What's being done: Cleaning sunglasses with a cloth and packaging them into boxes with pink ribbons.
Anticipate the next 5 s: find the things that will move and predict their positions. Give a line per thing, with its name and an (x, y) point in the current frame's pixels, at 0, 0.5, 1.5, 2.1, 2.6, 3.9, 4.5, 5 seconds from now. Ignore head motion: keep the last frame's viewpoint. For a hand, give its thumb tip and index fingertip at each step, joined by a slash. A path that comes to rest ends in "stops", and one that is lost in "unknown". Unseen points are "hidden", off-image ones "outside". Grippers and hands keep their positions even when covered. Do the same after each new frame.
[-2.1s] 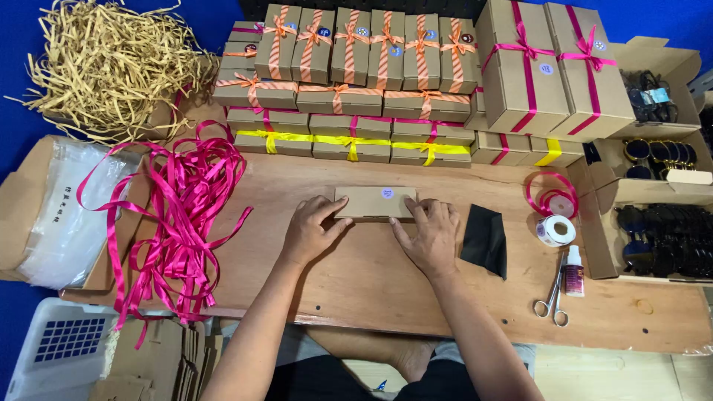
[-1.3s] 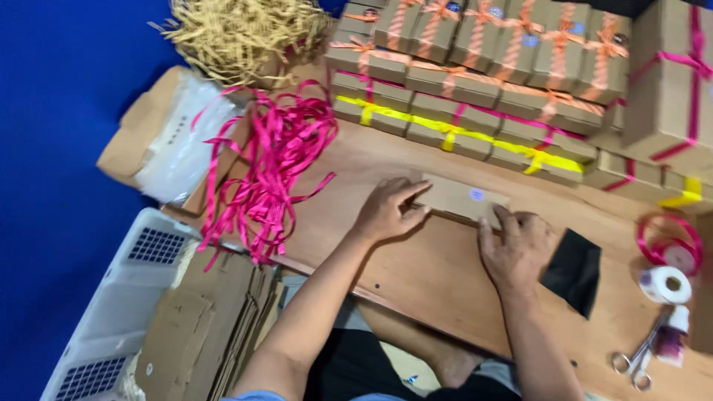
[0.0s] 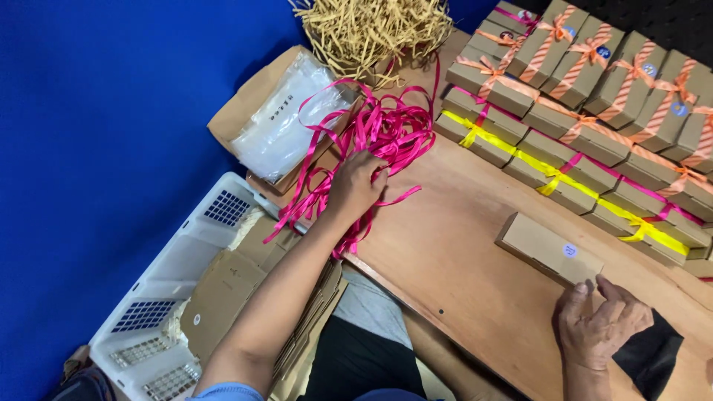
length of pink satin ribbon: hidden hidden (403, 3) (454, 36) (355, 60) (418, 56) (538, 84) (525, 203)
left hand: (386, 172)/(386, 165) (399, 121)/(406, 111) outside outside outside (409, 29)/(422, 13) (520, 59)/(559, 28) (441, 129)/(442, 117)
right hand: (581, 291)/(597, 290) (577, 291)/(591, 289) (580, 294)/(589, 289) (588, 292)/(604, 289) (588, 292)/(602, 289) (546, 245)/(570, 231) (462, 176)/(514, 123) (619, 295)/(612, 282)

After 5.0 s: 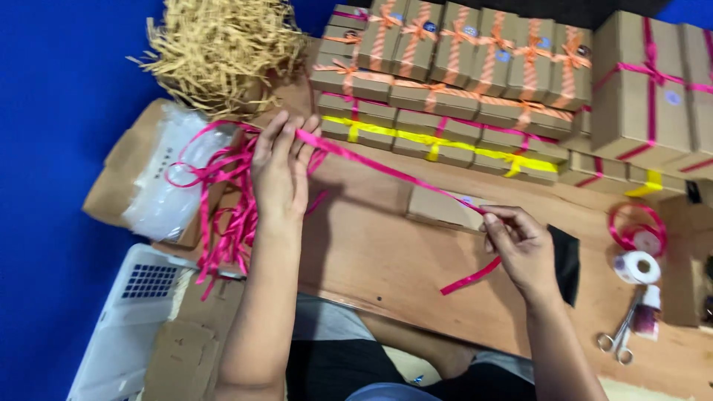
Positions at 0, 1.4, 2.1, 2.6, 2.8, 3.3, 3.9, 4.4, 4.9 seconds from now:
small brown cardboard box with purple sticker: (448, 208) (448, 208) (428, 226) (431, 233) (431, 233) (431, 233) (438, 238) (432, 235) (432, 231)
length of pink satin ribbon: (390, 170) (434, 241) (379, 230) (484, 249) (484, 250) (487, 246) (471, 240) (447, 239) (436, 240)
left hand: (287, 128)/(285, 115) (338, 216)/(329, 219) (343, 216)/(331, 219) (368, 213)/(364, 209) (389, 215)/(384, 213) (409, 226)/(405, 219) (419, 236)/(416, 232) stops
right hand: (490, 220)/(484, 211) (548, 257)/(571, 234) (440, 253)/(450, 210) (502, 260)/(504, 236) (506, 257)/(507, 249) (514, 246)/(513, 237) (468, 243)/(468, 236) (444, 241)/(444, 233) (433, 246)/(434, 230)

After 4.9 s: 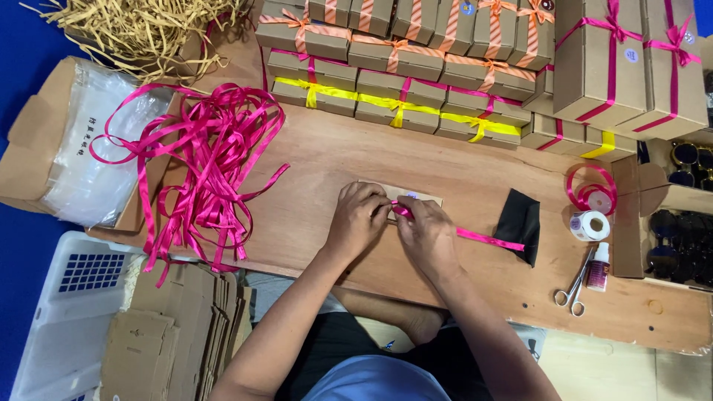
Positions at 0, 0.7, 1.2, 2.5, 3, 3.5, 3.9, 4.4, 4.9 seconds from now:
length of pink satin ribbon: (403, 211) (402, 210) (398, 211) (396, 202) (395, 199) (395, 191) stops
left hand: (387, 209)/(386, 203) (390, 214)/(389, 205) (389, 214)/(388, 205) (396, 187)/(385, 189) (403, 165)/(395, 169) (402, 130)/(394, 135) (416, 135)/(410, 128) (381, 216)/(391, 202) (385, 220)/(396, 199)
right hand: (400, 216)/(401, 200) (417, 206)/(423, 187) (404, 202)/(406, 195) (397, 212)/(402, 203) (398, 213)/(396, 204) (398, 213)/(394, 204) (399, 214)/(396, 205) stops

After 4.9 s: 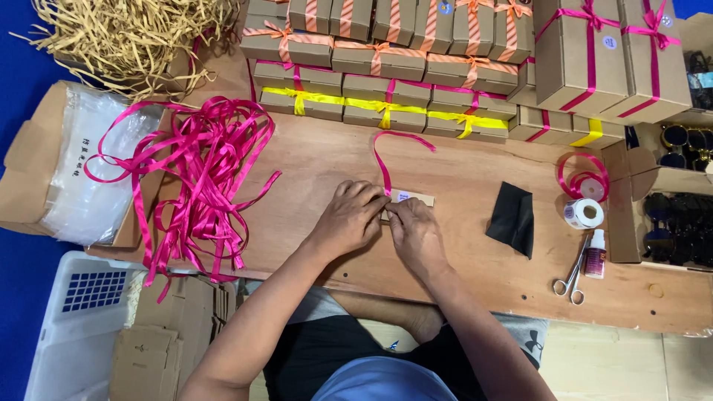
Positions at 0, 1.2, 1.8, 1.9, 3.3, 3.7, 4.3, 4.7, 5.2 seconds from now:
small brown cardboard box with purple sticker: (391, 205) (399, 208) (414, 176) (412, 173) (397, 212) stops
length of pink satin ribbon: (387, 187) (393, 205) (403, 173) (402, 171) (404, 218) (402, 214) stops
left hand: (376, 220)/(386, 199) (385, 232)/(392, 200) (395, 205)/(401, 166) (395, 203)/(399, 164) (392, 233)/(392, 213) (396, 232)/(392, 216) (394, 233)/(393, 225) (391, 230)/(391, 222) (388, 223)/(387, 218)
right hand: (391, 214)/(390, 207) (428, 190)/(404, 180) (408, 198)/(415, 183) (399, 207)/(407, 193) (410, 224)/(409, 220) (408, 215)/(412, 211) (411, 210)/(416, 206) (419, 200)/(416, 201) (417, 211)/(419, 218)

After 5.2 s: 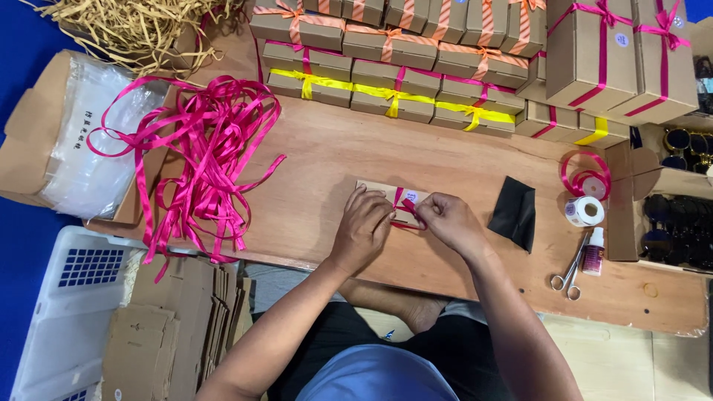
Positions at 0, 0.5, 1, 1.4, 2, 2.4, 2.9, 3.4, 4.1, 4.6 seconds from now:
left hand: (392, 216)/(391, 211) (393, 219)/(392, 212) (393, 220)/(392, 215) (394, 220)/(393, 214) (391, 212)/(388, 207) (394, 212)/(388, 208) (390, 217)/(395, 200) (390, 211)/(386, 209) (392, 202)/(384, 206) (393, 201)/(388, 200)
right hand: (420, 206)/(422, 214) (414, 205)/(419, 215) (398, 197)/(408, 192) (387, 182)/(389, 179) (416, 200)/(416, 195) (412, 210)/(418, 206) (409, 202)/(410, 210) (407, 205)/(407, 208) (395, 217)/(397, 211) (392, 208)/(402, 200)

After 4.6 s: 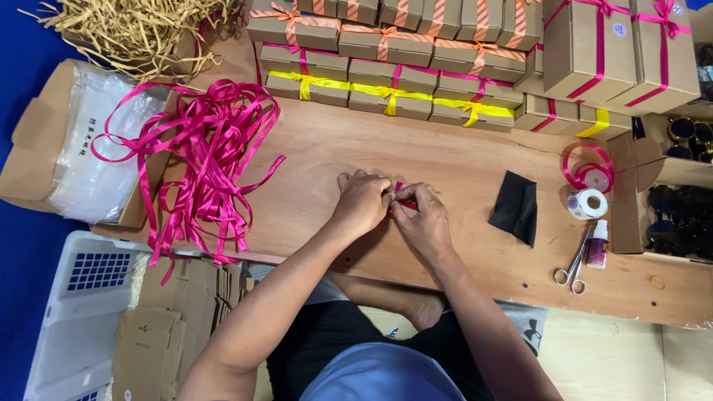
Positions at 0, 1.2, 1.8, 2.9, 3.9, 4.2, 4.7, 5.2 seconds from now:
small brown cardboard box with purple sticker: (398, 197) (397, 201) (397, 201) (394, 201) (399, 200) (393, 201) (397, 187) (374, 179)
length of pink satin ribbon: (399, 197) (395, 203) (393, 199) (391, 203) (394, 196) (393, 199) (397, 187) (372, 178)
left hand: (393, 196)/(388, 195) (387, 191)/(381, 179) (383, 193)/(382, 181) (387, 194)/(382, 184) (380, 191)/(376, 177) (358, 198)/(346, 191) (359, 195)/(349, 179) (336, 170)/(327, 157)
right hand: (392, 203)/(402, 195) (393, 200)/(403, 187) (399, 200)/(404, 191) (399, 204)/(403, 196) (413, 204)/(421, 190) (416, 233)/(446, 194) (423, 217)/(451, 186) (406, 208)/(413, 186)

